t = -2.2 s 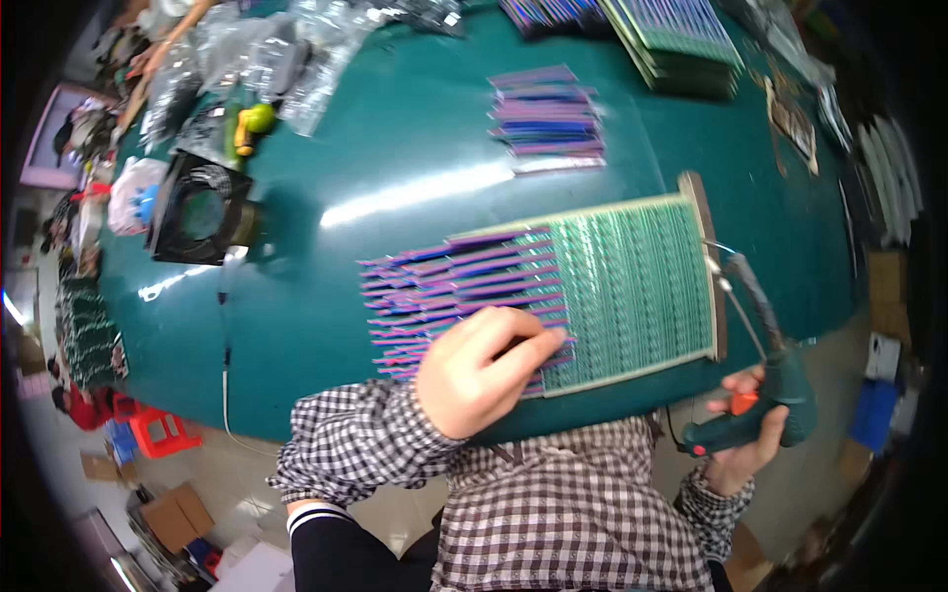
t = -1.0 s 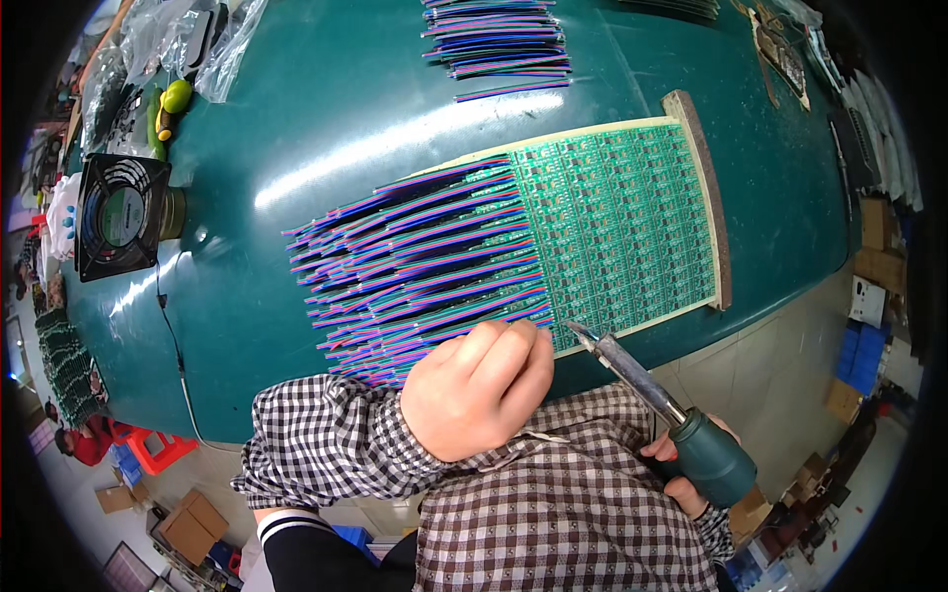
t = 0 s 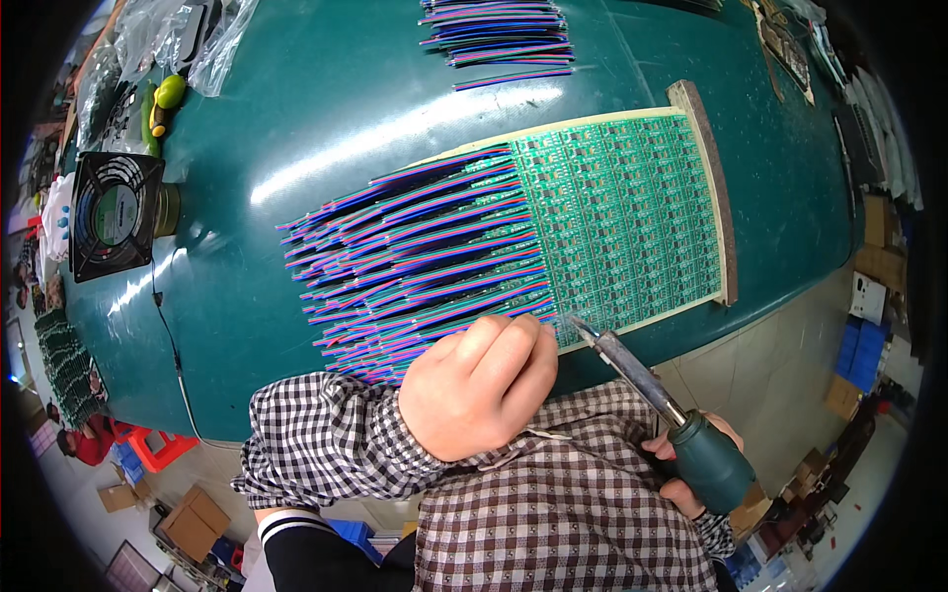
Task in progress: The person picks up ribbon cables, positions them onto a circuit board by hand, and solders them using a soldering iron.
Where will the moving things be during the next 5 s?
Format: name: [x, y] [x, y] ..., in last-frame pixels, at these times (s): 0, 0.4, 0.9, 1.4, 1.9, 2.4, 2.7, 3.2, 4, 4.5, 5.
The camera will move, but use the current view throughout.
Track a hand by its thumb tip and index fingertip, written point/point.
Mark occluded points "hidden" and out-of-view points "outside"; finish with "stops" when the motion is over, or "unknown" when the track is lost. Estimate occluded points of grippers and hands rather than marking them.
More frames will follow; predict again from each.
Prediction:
right hand: [634, 501]/[659, 434] [640, 498]/[656, 437] [643, 492]/[651, 442] stops

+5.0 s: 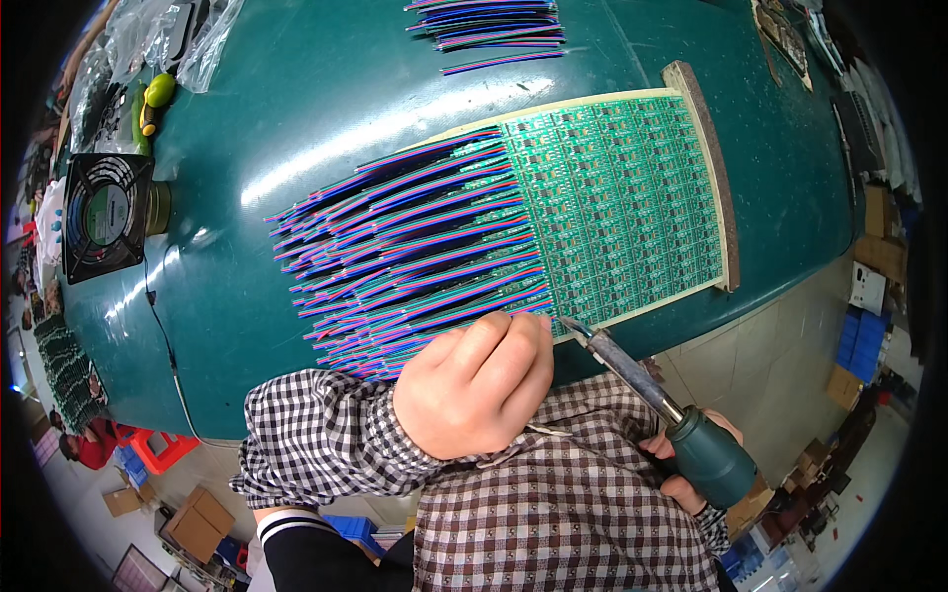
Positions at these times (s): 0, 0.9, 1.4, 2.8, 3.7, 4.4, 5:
green soldering gun: [689, 428] [687, 425] [698, 425] [785, 295] [739, 394] [694, 424] [694, 424]
multicolored ribbon cable: [514, 315] [514, 316] [512, 317] [486, 323] stops
multicolored ribbon cable: [502, 61] [502, 61] [502, 61] [534, 85] [507, 329] stops
left hand: [516, 353]/[540, 325] [518, 353]/[540, 326] [517, 353]/[541, 327] [515, 89]/[518, 72] [526, 362]/[548, 330] [528, 367]/[539, 332] [528, 366]/[540, 333]
right hand: [646, 490]/[655, 437] [641, 495]/[657, 431] [653, 485]/[655, 442] [801, 338]/[748, 294] [725, 458]/[697, 392] [659, 485]/[661, 434] [650, 486]/[658, 434]

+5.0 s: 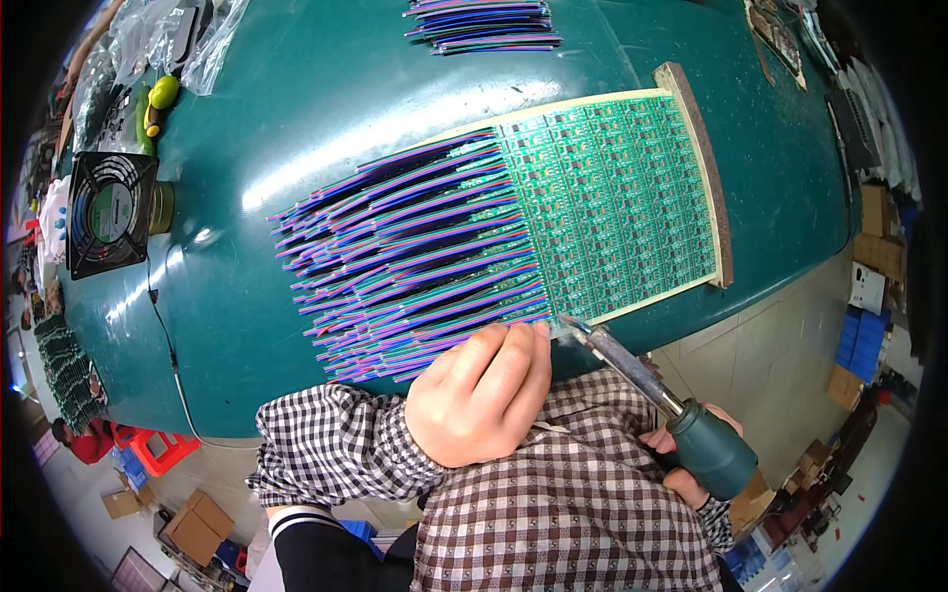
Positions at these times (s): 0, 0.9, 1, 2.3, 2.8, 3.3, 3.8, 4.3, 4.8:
multicolored ribbon cable: [495, 326] [484, 330] [483, 330] [480, 336] stops

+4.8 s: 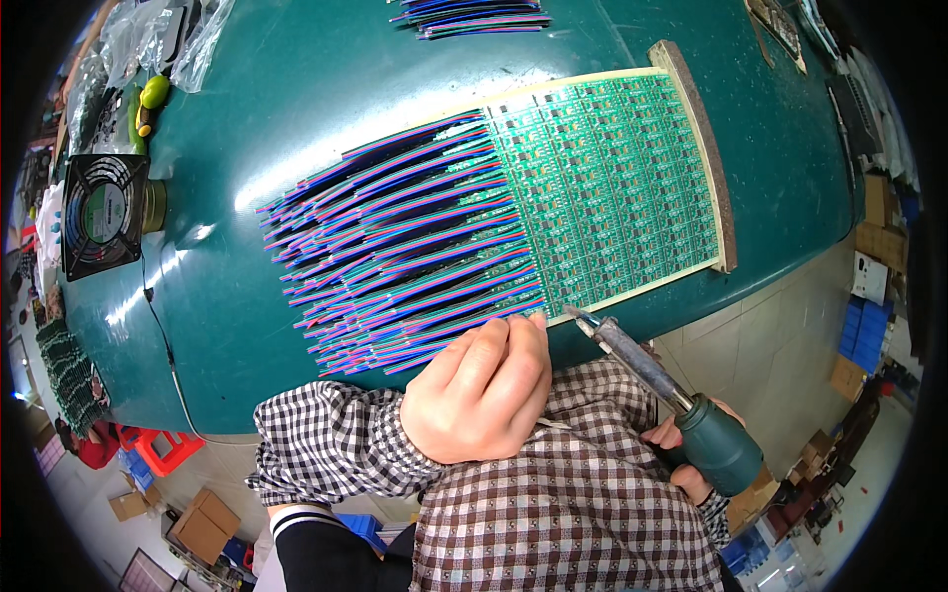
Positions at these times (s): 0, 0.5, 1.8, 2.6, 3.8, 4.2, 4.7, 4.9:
green soldering gun: [698, 416] [786, 309] [763, 148] [794, 155] [781, 197] [780, 208] [768, 224] [755, 238]
multicolored ribbon cable: [472, 329] [472, 350] stops
multicolored ribbon cable: hidden hidden hidden [410, 51] [418, 50] [466, 101] hidden hidden
left hand: [523, 341]/[524, 328] [509, 358]/[534, 318] [489, 12]/outside [442, 39]/[447, 15] [433, 57]/[435, 40] [449, 142]/[486, 100] [498, 168]/[517, 117] [497, 167]/[515, 116]
right hand: [654, 481]/[658, 433] [798, 366]/[744, 310] [799, 220]/[760, 198] [827, 200]/[775, 171] [803, 225]/[753, 204] [793, 259]/[741, 205] [777, 290]/[729, 237] [757, 306]/[711, 251]

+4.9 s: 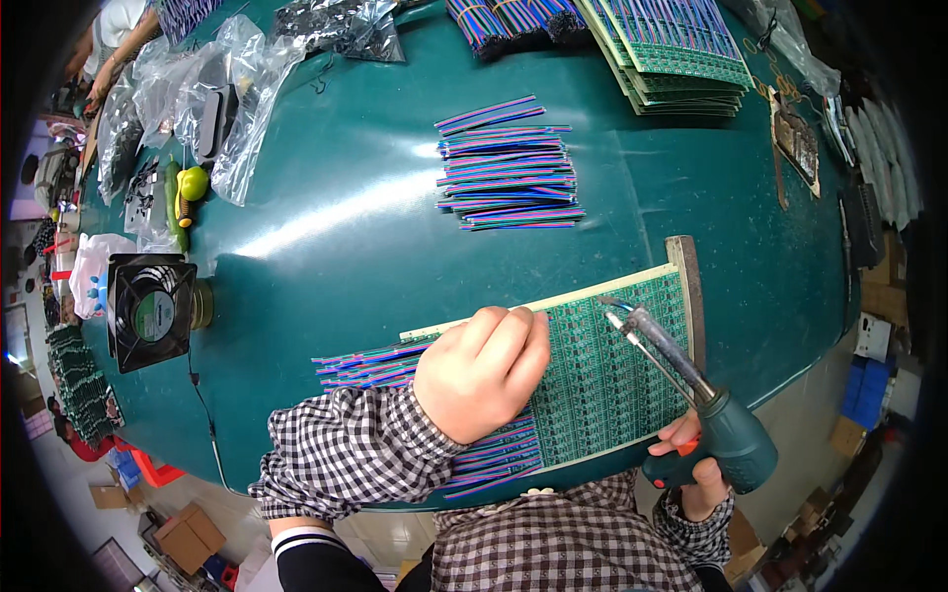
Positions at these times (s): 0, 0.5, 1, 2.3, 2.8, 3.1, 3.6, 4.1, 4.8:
green soldering gun: [718, 410] [690, 421] [678, 416] stops
right hand: [701, 469]/[683, 411] [647, 484]/[659, 436] [634, 476]/[651, 434] [646, 478]/[658, 421] [632, 481]/[644, 443] [632, 480]/[642, 446] [634, 482]/[645, 440] stops

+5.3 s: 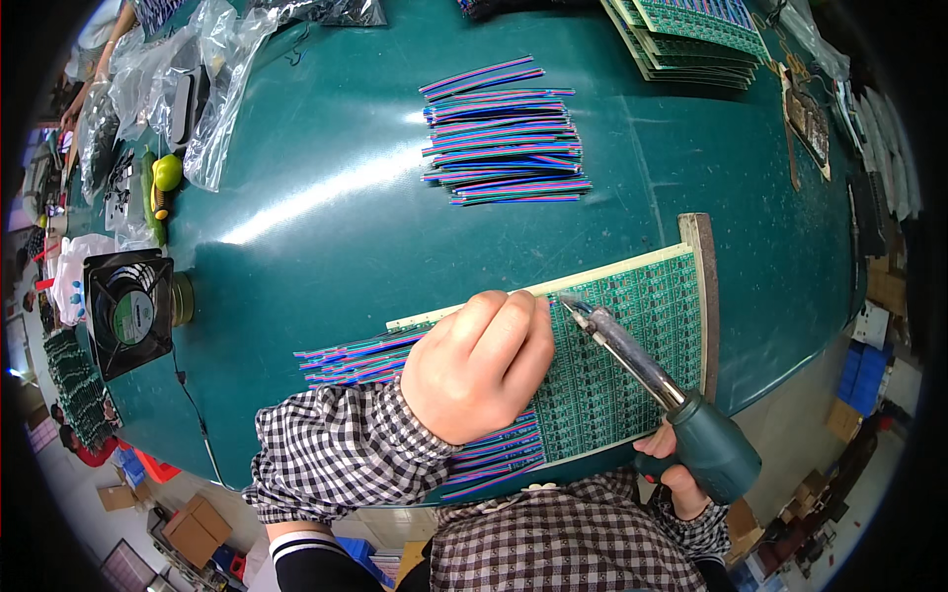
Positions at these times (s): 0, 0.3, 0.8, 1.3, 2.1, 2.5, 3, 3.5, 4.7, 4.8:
green soldering gun: [692, 411] [695, 413] [689, 413] [689, 414] [705, 406] [737, 373] [753, 371] [749, 381] [714, 411] [711, 413]
multicolored ribbon cable: hidden hidden hidden hidden hidden hidden [536, 191] [508, 194] [519, 311] [519, 312]
multicolored ribbon cable: hidden hidden hidden hidden hidden hidden [547, 205] [519, 221] stops
left hand: [521, 342]/[539, 303] [520, 344]/[538, 303] [521, 344]/[539, 303] [520, 346]/[534, 310] [523, 344]/[536, 307] [527, 252]/[549, 230] [536, 207]/[534, 195] [495, 194]/[510, 164] [528, 358]/[543, 317] [528, 358]/[544, 316]
right hand: [634, 485]/[648, 435] [630, 487]/[654, 432] [643, 481]/[655, 430] [642, 481]/[654, 428] [663, 478]/[667, 419] [729, 433]/[700, 380] [751, 423]/[714, 376] [743, 435]/[710, 384] [694, 472]/[678, 412] [686, 475]/[675, 415]

